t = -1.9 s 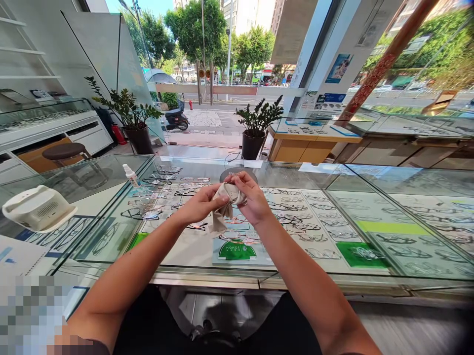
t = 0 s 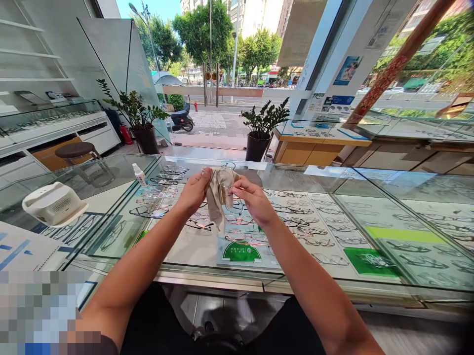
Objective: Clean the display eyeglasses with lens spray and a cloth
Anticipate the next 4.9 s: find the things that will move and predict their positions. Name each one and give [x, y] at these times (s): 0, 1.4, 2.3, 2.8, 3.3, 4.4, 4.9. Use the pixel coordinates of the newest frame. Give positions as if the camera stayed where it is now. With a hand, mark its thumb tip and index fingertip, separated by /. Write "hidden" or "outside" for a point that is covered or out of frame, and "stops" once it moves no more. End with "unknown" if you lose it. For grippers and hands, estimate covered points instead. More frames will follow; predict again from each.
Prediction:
thin metal-framed eyeglasses: [226, 184] [224, 185] [227, 183] [225, 191] [220, 181] [234, 190] [251, 105]
beige cleaning cloth: [218, 194] [219, 204] [220, 201] [217, 206] [216, 191] [210, 187] [183, 129]
left hand: [213, 167]/[223, 178] [220, 174]/[223, 184] [227, 186]/[227, 180] [223, 177]/[218, 188] [204, 165]/[212, 168] [231, 196]/[225, 171] [231, 127]/[194, 86]
right hand: [231, 188]/[230, 194] [226, 193]/[226, 196] [232, 190]/[231, 192] [225, 197]/[223, 198] [235, 187]/[234, 191] [238, 191]/[239, 196] [293, 118]/[280, 99]

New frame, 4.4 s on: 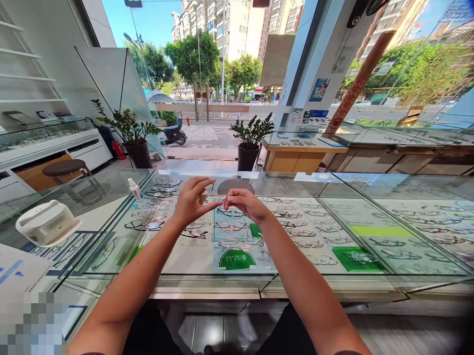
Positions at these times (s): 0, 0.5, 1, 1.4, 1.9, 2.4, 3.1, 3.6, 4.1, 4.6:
thin metal-framed eyeglasses: [224, 197] [229, 130] [224, 132] [223, 134] [226, 138] [230, 138] [230, 140] [227, 141] [225, 134] [227, 129]
beige cleaning cloth: [202, 196] [177, 149] [178, 146] [179, 143] [179, 149] [187, 150] [187, 151] [183, 150] [187, 148] [192, 148]
left hand: [222, 203]/[215, 181] [215, 146]/[185, 117] [218, 142]/[189, 123] [215, 147]/[192, 129] [210, 148]/[196, 134] [217, 152]/[203, 138] [213, 150]/[203, 140] [211, 149]/[199, 142] [212, 141]/[202, 123] [217, 139]/[205, 122]
right hand: [227, 198]/[229, 203] [257, 140]/[251, 125] [244, 150]/[256, 120] [241, 152]/[249, 126] [246, 148]/[251, 127] [250, 149]/[251, 132] [249, 149]/[251, 140] [245, 150]/[248, 142] [242, 144]/[244, 123] [244, 141]/[246, 117]

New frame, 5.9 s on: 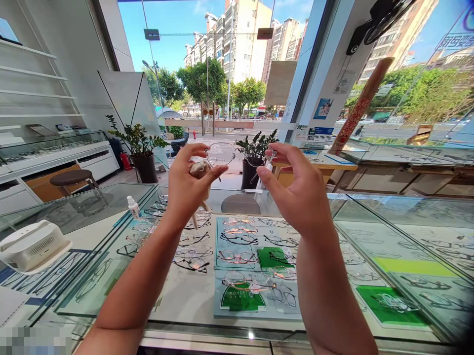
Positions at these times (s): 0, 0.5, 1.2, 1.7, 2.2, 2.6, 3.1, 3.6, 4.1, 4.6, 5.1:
left hand: [228, 166]/[209, 151] [230, 168]/[212, 151] [233, 170]/[214, 149] [227, 164]/[210, 141] [225, 161]/[204, 137] [222, 162]/[201, 138] [223, 163]/[202, 138] [225, 163]/[211, 142] [225, 163]/[209, 144] [229, 167]/[206, 146] [227, 168]/[202, 146]
right hand: [260, 168]/[264, 147] [258, 169]/[263, 151] [257, 170]/[263, 151] [255, 167]/[263, 140] [251, 166]/[258, 137] [276, 154]/[268, 145] [278, 153]/[269, 145] [277, 153]/[271, 158] [275, 151]/[275, 161] [269, 148]/[265, 156] [272, 147]/[268, 151]

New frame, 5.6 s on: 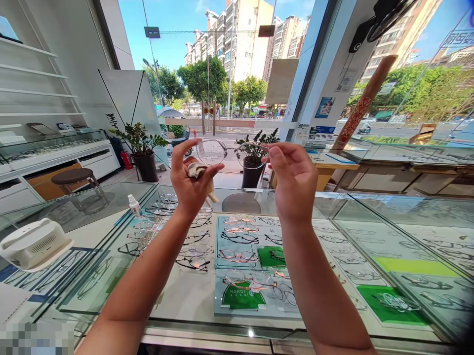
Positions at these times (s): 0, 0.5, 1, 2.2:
thin metal-framed eyeglasses: [232, 152] [233, 154] [236, 155] [234, 169]
left hand: [225, 171]/[197, 142] [227, 172]/[200, 142] [228, 167]/[205, 143] [233, 182]/[227, 147]
right hand: [271, 147]/[266, 149] [274, 147]/[261, 147] [272, 146]/[266, 151] [242, 175]/[242, 176]

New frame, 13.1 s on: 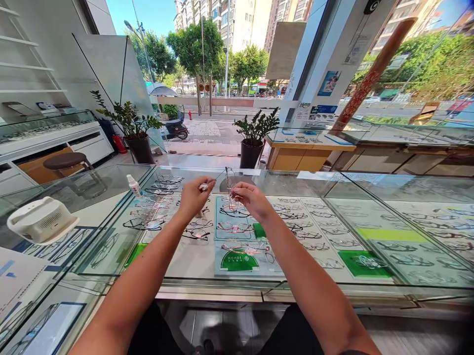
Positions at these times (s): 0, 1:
left hand: [215, 182]/[216, 184] [226, 194]/[229, 192]
right hand: [233, 189]/[234, 192] [240, 182]/[241, 185]

